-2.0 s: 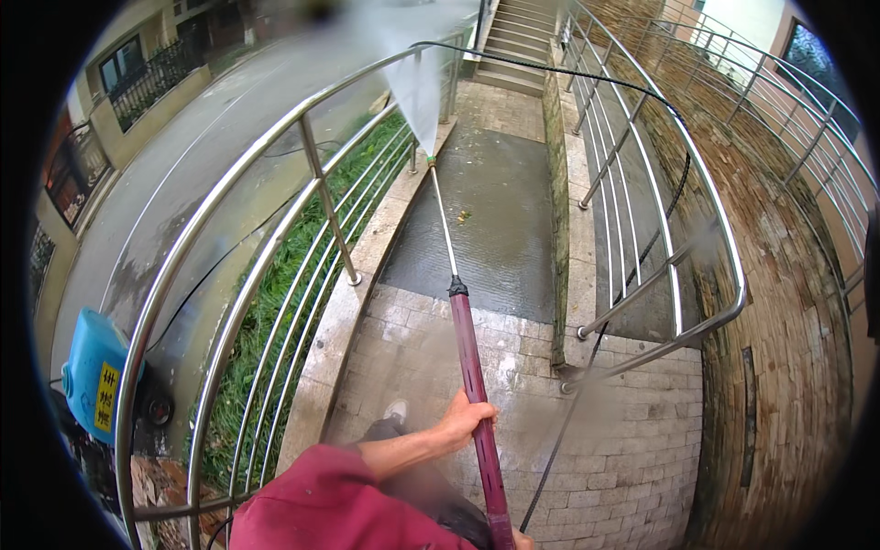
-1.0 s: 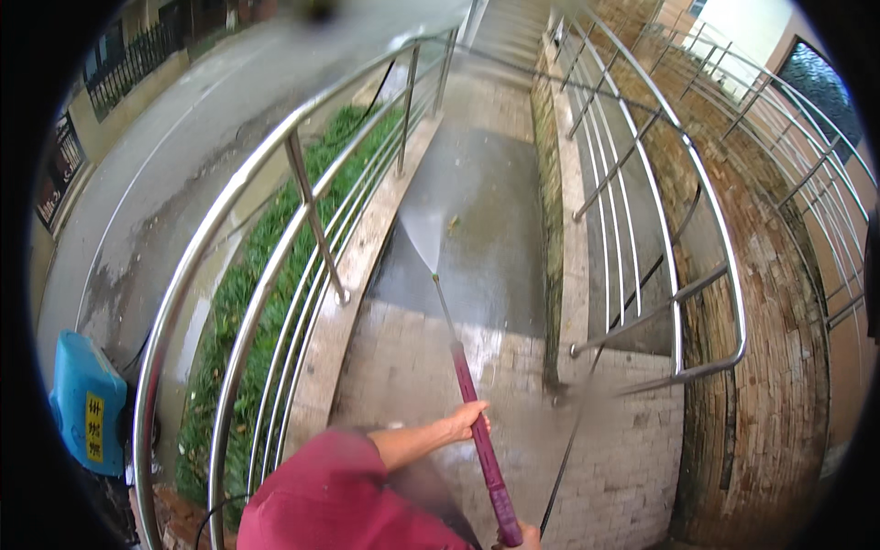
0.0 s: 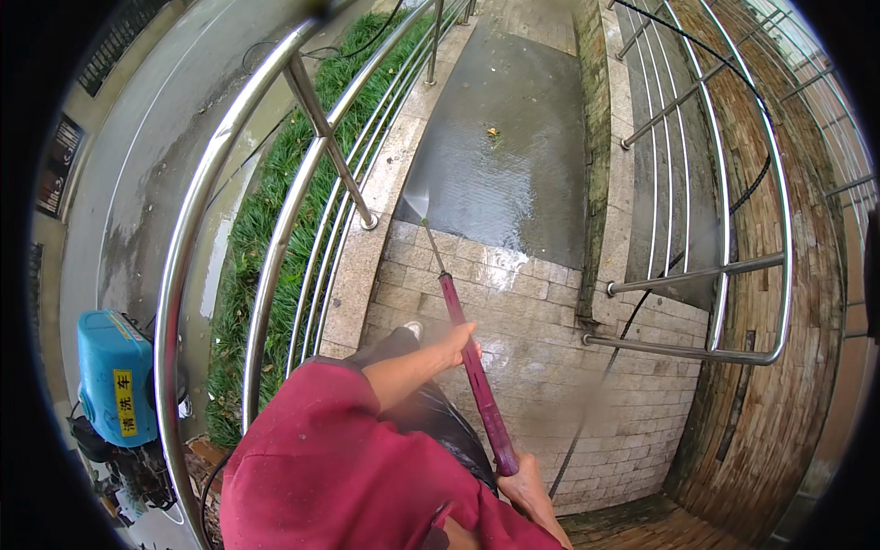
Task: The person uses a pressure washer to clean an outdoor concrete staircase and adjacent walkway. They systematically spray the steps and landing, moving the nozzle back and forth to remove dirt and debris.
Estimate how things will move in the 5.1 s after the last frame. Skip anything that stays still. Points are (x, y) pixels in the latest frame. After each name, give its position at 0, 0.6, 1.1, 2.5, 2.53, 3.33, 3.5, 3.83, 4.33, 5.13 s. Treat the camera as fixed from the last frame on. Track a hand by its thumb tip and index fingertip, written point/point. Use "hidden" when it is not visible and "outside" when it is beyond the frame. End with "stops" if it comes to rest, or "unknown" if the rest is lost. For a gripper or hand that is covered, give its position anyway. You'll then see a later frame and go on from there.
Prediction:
maroon pressure washer wand: (467, 346) (471, 264) (478, 357) (474, 230) (474, 232) (470, 321) (469, 290) (474, 240) (472, 183) (464, 239)
left hand: (475, 320)/(473, 328) (484, 237)/(481, 249) (488, 345)/(487, 348) (485, 227)/(480, 230) (485, 225)/(481, 229) (477, 311)/(475, 316) (477, 282)/(475, 287) (483, 235)/(480, 241) (481, 179)/(477, 185) (468, 238)/(466, 241)
right hand: (493, 471)/(499, 459) (457, 383)/(472, 375) (509, 480)/(513, 472) (476, 332)/(481, 325) (476, 333)/(481, 326) (508, 431)/(509, 423) (503, 400)/(503, 390) (495, 339)/(495, 333) (474, 255)/(478, 251) (493, 322)/(496, 319)

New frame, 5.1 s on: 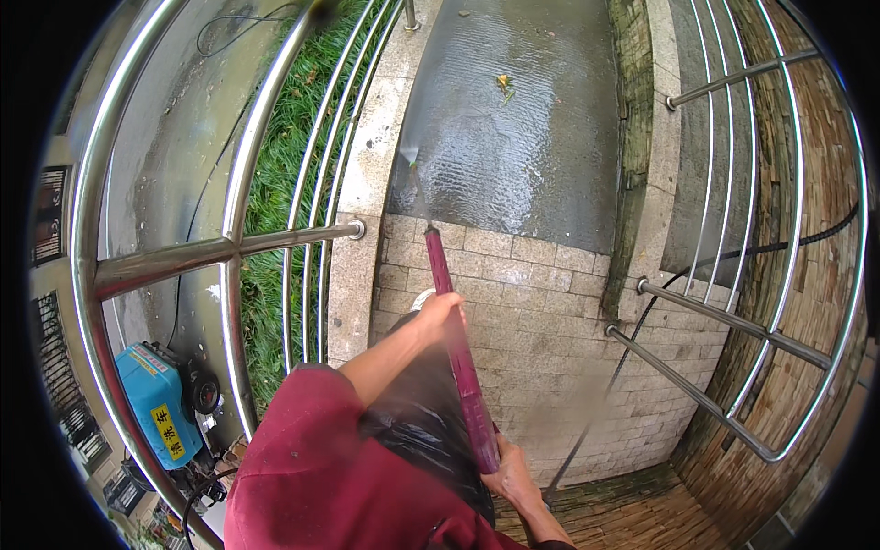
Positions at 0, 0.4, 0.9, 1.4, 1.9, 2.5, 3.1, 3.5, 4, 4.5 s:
maroon pressure washer wand: (452, 319) (454, 245) (451, 230) (461, 409) (474, 413) (475, 362) (493, 316) (480, 404) (487, 434) (491, 392)
left hand: (461, 298)/(459, 302) (467, 219)/(464, 226) (466, 210)/(464, 211) (473, 395)/(472, 395) (489, 386)/(488, 386) (493, 339)/(489, 339) (497, 311)/(501, 308) (495, 388)/(497, 387) (500, 418)/(497, 413) (503, 377)/(499, 370)
right hand: (481, 454)/(486, 442) (462, 386)/(468, 369) (455, 366)/(461, 353) (497, 525)/(502, 517) (476, 530)/(488, 513) (475, 489)/(482, 479) (477, 412)/(481, 407) (495, 526)/(499, 515) (488, 542)/(496, 529) (486, 514)/(496, 499)

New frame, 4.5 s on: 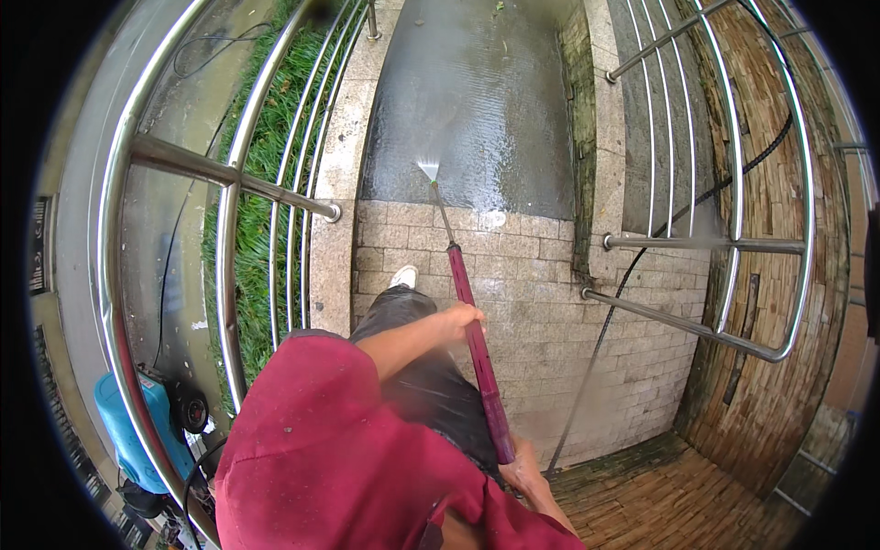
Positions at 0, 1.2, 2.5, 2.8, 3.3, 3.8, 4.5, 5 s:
maroon pressure washer wand: (473, 324) (475, 260) (489, 269) (501, 337) (515, 365) (514, 237) (529, 247) (544, 354)
left hand: (484, 315)/(479, 313) (490, 251)/(489, 255) (501, 260)/(499, 262) (510, 336)/(508, 334) (523, 363)/(519, 361) (523, 234)/(520, 236) (534, 246)/(534, 247) (545, 359)/(543, 356)
right hand: (489, 454)/(496, 437) (491, 398)/(495, 382) (493, 405)/(497, 391) (522, 467)/(527, 457) (537, 483)/(538, 471) (528, 373)/(531, 361) (544, 381)/(545, 369) (576, 476)/(578, 460)

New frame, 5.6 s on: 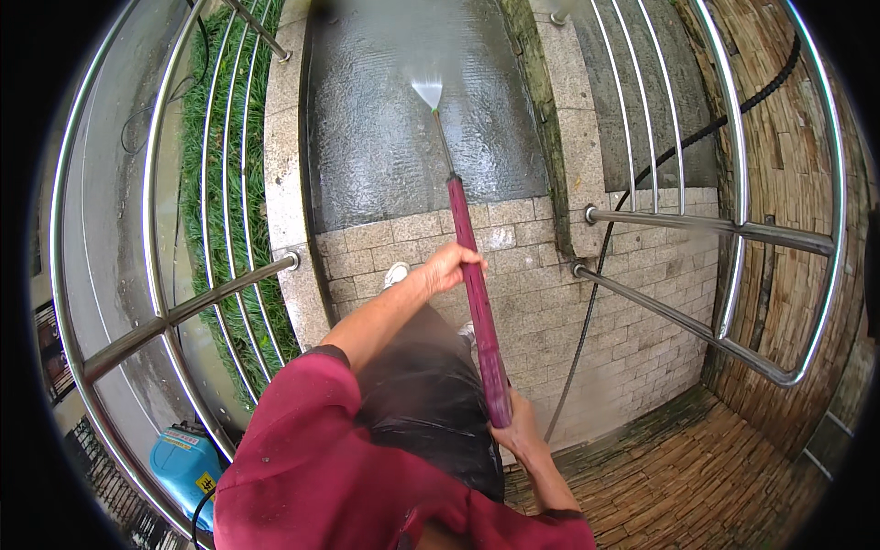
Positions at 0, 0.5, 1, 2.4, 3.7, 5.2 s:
maroon pressure washer wand: (470, 268) (488, 348) (528, 351) (552, 409) (555, 366) (557, 383)
left hand: (478, 253)/(480, 254) (501, 348)/(500, 343) (534, 343)/(534, 341) (560, 401)/(555, 397) (568, 371)/(562, 365) (566, 401)/(559, 382)
right hand: (490, 415)/(497, 398) (518, 484)/(527, 466) (545, 477)/(547, 462) (572, 518)/(581, 501) (550, 515)/(564, 492) (509, 517)/(523, 507)

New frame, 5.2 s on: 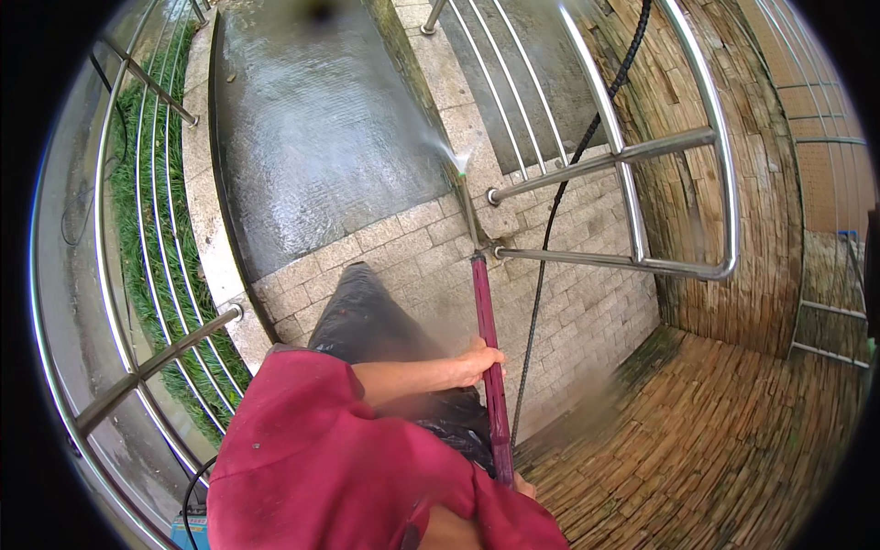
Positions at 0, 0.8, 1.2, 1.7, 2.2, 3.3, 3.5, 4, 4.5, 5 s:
maroon pressure washer wand: (490, 346) (498, 407) (494, 413) (487, 405) (484, 347) (426, 178) (424, 163) (425, 141) (457, 267) (471, 288)
left hand: (503, 359)/(494, 346) (512, 416)/(505, 404) (508, 426)/(502, 416) (499, 408)/(496, 406) (498, 350)/(494, 343) (443, 191)/(441, 188) (442, 171)/(436, 166) (440, 154)/(433, 145) (472, 284)/(473, 285) (485, 285)/(482, 288)
right hand: (494, 486)/(505, 474) (502, 517)/(507, 504) (489, 531)/(496, 522) (492, 512)/(500, 503) (495, 481)/(506, 465) (427, 341)/(436, 327) (425, 327)/(435, 311) (441, 311)/(451, 289) (504, 390)/(495, 380) (494, 409)/(497, 399)

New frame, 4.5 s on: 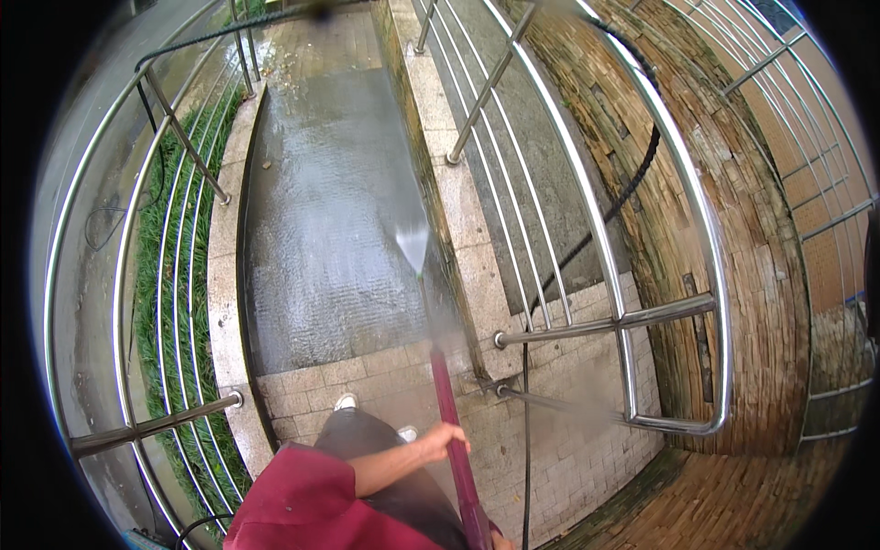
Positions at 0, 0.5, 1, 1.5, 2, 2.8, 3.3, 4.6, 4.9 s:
maroon pressure washer wand: (451, 423) (463, 441) (466, 454) (467, 409) (482, 425) (447, 292) (423, 228) (443, 304) (429, 269)
left hand: (465, 437)/(465, 438) (478, 437)/(474, 439) (481, 453)/(478, 452) (479, 410)/(475, 409) (493, 422)/(491, 423) (458, 293)/(456, 295) (430, 218)/(430, 226) (453, 322)/(447, 309) (437, 283)/(436, 272)
right hand: (479, 536)/(472, 526) (468, 549)/(473, 540) outside (482, 526)/(486, 515) (510, 536)/(519, 523) (467, 392)/(476, 385) (438, 294)/(441, 288) (445, 426)/(450, 419) (422, 385)/(427, 378)

